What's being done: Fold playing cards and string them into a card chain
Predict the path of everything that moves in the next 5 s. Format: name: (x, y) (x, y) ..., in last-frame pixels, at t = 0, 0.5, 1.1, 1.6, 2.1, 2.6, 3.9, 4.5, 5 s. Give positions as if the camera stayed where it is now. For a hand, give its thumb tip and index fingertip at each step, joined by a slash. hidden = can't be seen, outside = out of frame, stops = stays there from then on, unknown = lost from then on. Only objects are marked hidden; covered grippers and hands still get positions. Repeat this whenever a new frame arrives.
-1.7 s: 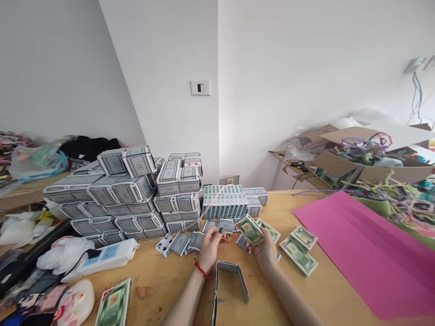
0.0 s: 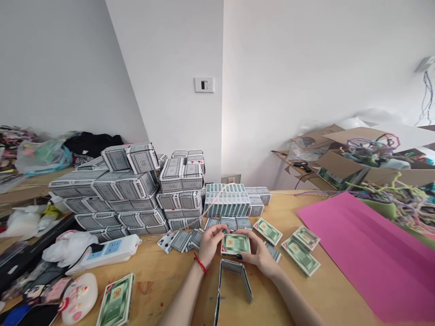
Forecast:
green playing card box: (236, 244) (238, 236) (245, 229) (244, 231) (246, 233) (247, 233) (244, 238) (246, 234) (237, 234)
left hand: (226, 233)/(227, 228) (222, 231)/(221, 228) (226, 234)/(227, 232) (229, 236)/(231, 242) (232, 239)/(233, 249) (228, 236)/(230, 235) (232, 241)/(228, 243) (230, 241)/(229, 224) (229, 233)/(231, 239)
right hand: (241, 257)/(239, 236) (242, 246)/(242, 228) (251, 236)/(252, 222) (247, 238)/(250, 225) (256, 230)/(255, 224) (255, 233)/(254, 220) (251, 240)/(251, 223) (253, 234)/(249, 223) (246, 233)/(245, 238)

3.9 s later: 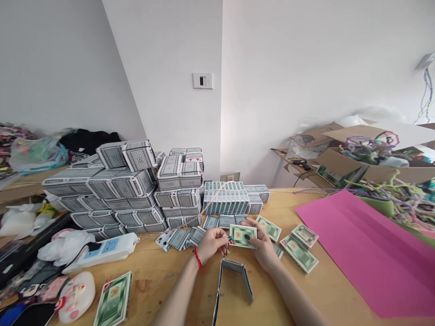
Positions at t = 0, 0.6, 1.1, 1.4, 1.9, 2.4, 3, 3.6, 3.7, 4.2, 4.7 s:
green playing card box: (243, 236) (244, 232) (236, 232) (237, 233) (237, 232) (239, 231) (238, 233) (239, 231) (238, 230) (240, 226) (240, 227)
left hand: (231, 239)/(226, 241) (229, 239)/(228, 222) (227, 231)/(230, 237) (228, 232)/(229, 240) (229, 232)/(231, 240) (231, 234)/(234, 238) (232, 239)/(231, 248) (228, 233)/(231, 241) (228, 232)/(230, 238) (224, 230)/(228, 224) (227, 231)/(227, 217)
right hand: (250, 238)/(250, 221) (251, 232)/(248, 221) (245, 231)/(243, 236) (246, 229)/(243, 233) (247, 229)/(242, 232) (247, 228)/(242, 230) (248, 229)/(244, 219) (247, 228)/(241, 233) (245, 229)/(241, 236) (247, 226)/(247, 232) (247, 226)/(247, 232)

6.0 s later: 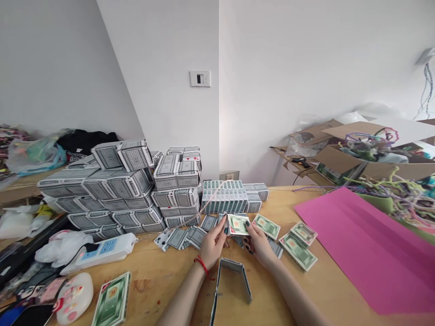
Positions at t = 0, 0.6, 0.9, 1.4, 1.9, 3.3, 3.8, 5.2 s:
left hand: (225, 232)/(226, 217) (233, 242)/(226, 217) (226, 232)/(225, 217) (229, 235)/(223, 218) (227, 237)/(221, 222) (232, 244)/(229, 223) (223, 233)/(226, 225) (226, 234)/(228, 231)

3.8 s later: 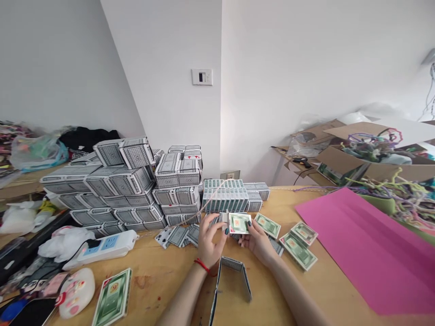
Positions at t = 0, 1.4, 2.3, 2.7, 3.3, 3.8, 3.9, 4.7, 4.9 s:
green playing card box: (240, 224) (236, 229) (242, 226) (252, 225) (261, 219) (259, 219) (258, 219) (255, 220) (255, 220)
bunch of loose playing cards: hidden hidden (227, 230) (230, 228) (220, 230) (217, 235) (217, 238) (213, 242) (213, 243)
left hand: (224, 232)/(226, 224) (226, 232)/(228, 230) (226, 231)/(224, 224) (226, 231)/(224, 226) (214, 227)/(215, 219) (209, 228)/(205, 214) (210, 229)/(207, 214) (230, 240)/(235, 231) (230, 239)/(235, 229)
right hand: (248, 224)/(244, 223) (247, 227)/(241, 221) (254, 225)/(249, 228) (265, 225)/(259, 225) (275, 222)/(269, 232) (272, 221)/(267, 231) stops

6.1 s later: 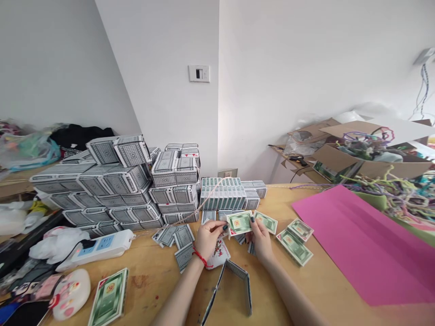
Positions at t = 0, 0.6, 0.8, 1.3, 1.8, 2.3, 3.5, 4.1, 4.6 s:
green playing card box: (240, 223) (232, 228) (229, 231) (237, 221) (239, 224) (237, 225) (243, 221) stops
left hand: (225, 227)/(226, 225) (221, 231)/(227, 231) (226, 235)/(233, 227) (219, 232)/(215, 208) (230, 241)/(227, 219) (226, 230)/(224, 222) (233, 242)/(226, 212) (234, 244)/(236, 244) (225, 226)/(222, 225)
right hand: (252, 221)/(250, 230) (243, 225)/(240, 234) (241, 227)/(237, 234) (248, 220)/(245, 228) (250, 219)/(250, 231) (248, 221)/(248, 232) (254, 218)/(253, 230) stops

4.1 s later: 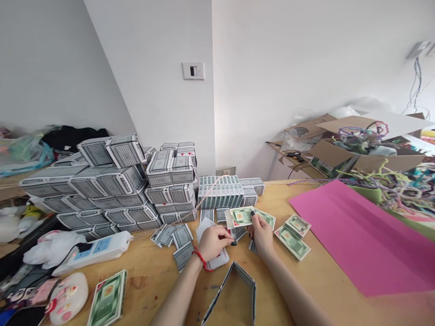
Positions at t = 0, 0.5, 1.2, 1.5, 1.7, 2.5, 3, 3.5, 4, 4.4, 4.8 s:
green playing card box: (242, 216) (241, 217) (234, 223) (230, 228) (231, 225) (236, 220) stops
left hand: (232, 242)/(234, 242) (223, 225)/(220, 224) (221, 227)/(223, 228) (214, 231)/(213, 227) (217, 226)/(215, 226) (217, 225)/(219, 223) (220, 228)/(219, 219) (221, 225)/(220, 211) (230, 235)/(223, 217) (229, 234)/(222, 213) (220, 226)/(221, 220)
right hand: (254, 214)/(252, 225) (252, 215)/(251, 226) (246, 219)/(243, 227) (241, 222)/(238, 229) (242, 220)/(239, 228) (247, 217)/(245, 227) (244, 219)/(241, 227) (247, 217)/(246, 230) (248, 217)/(246, 229) (247, 217)/(245, 230) (244, 219)/(244, 231)

